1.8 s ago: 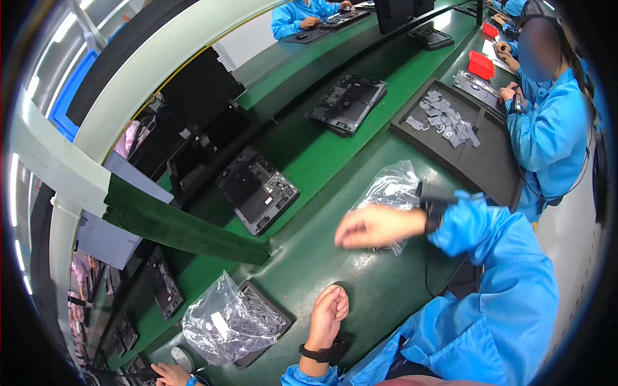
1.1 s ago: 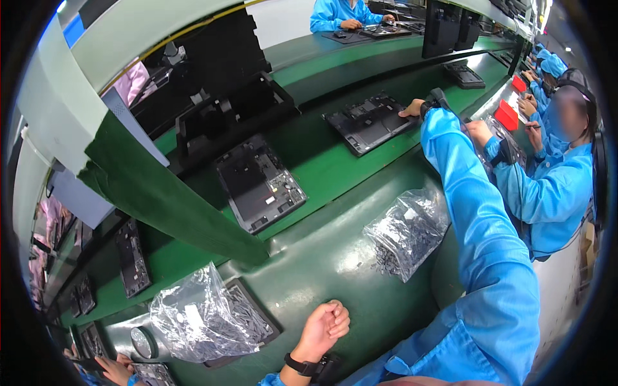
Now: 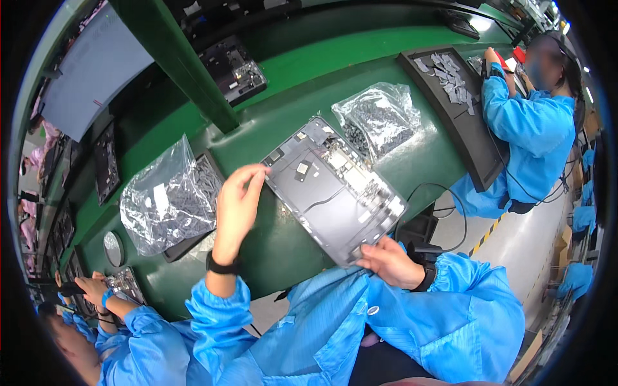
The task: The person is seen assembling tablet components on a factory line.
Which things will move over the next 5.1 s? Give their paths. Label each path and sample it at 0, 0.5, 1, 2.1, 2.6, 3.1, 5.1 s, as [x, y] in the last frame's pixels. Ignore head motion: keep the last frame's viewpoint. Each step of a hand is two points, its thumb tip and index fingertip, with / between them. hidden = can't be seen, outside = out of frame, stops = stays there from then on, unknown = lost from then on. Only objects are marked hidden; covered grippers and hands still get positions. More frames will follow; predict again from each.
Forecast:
open gray tablet chassis: [333, 191] [321, 198] stops
left hand: [261, 173]/[265, 171] [286, 156]/[294, 153] [287, 158]/[300, 160] [313, 172]/[325, 162] [294, 185]/[297, 168] [302, 188]/[315, 185] unknown
right hand: [370, 240]/[361, 229] [377, 164]/[370, 153] [338, 161]/[325, 145] [338, 137]/[334, 128] [335, 134]/[329, 129] stops

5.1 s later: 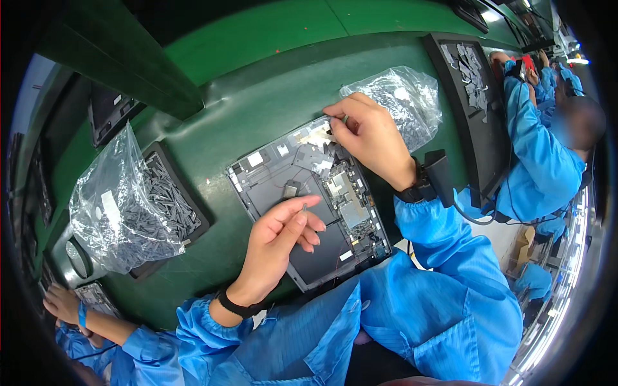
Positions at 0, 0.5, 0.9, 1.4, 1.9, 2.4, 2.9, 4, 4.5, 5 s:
small gray cover plate: [313, 159] [313, 159] [313, 159] [313, 159] [313, 159] [313, 159] [320, 161] [317, 132] [319, 131] [319, 128]
tiny gray plastic strip: hidden [305, 206] [309, 205] [302, 125] hidden hidden hidden hidden hidden hidden
right hand: [336, 122]/[332, 114] [338, 124]/[333, 115] [329, 209]/[327, 200] [324, 130]/[326, 122] [326, 127]/[322, 118] [324, 129]/[325, 124] [353, 153]/[346, 141] [346, 159]/[334, 142] [346, 154]/[333, 141] [345, 152]/[328, 141]

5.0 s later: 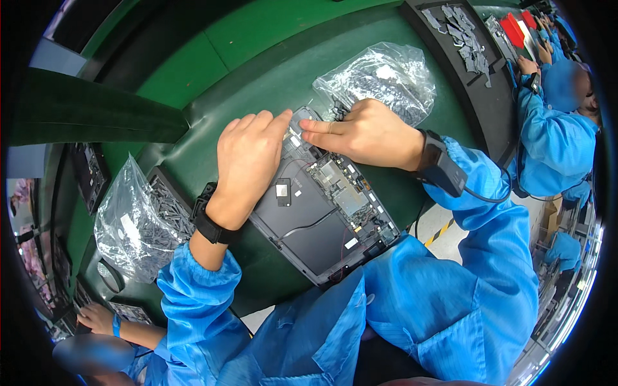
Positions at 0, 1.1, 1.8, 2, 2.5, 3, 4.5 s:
open gray tablet chassis: [317, 201] [306, 211] [192, 7] [178, 21] stops
open gray tablet chassis: hidden outside outside outside outside [360, 44] [296, 219]
left hand: [279, 130]/[287, 113] [283, 243]/[281, 218] [253, 239]/[251, 217] [267, 233]/[265, 210] [281, 231]/[288, 210] [292, 97]/[302, 81] [172, 218]/[169, 214]
right hand: [335, 143]/[315, 135] [381, 202]/[373, 163] outside outside outside [441, 99]/[436, 60] [340, 217]/[329, 205]

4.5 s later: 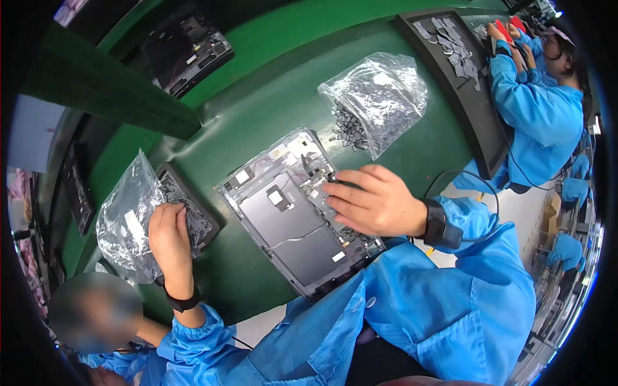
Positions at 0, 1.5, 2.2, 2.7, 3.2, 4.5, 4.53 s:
tiny gray plastic strip: hidden hidden [283, 211] [288, 207] [301, 194] [295, 133] [295, 133]
left hand: [180, 213]/[177, 208] [281, 223]/[287, 211] [281, 220]/[281, 207] [282, 215]/[273, 200] [297, 203]/[285, 179] [289, 141]/[284, 137] [289, 141]/[284, 137]
right hand: [344, 210]/[334, 197] [314, 132]/[312, 122] [318, 133]/[312, 122] [315, 180]/[305, 169] [306, 191]/[299, 181] [309, 133]/[305, 126] [309, 133]/[306, 126]

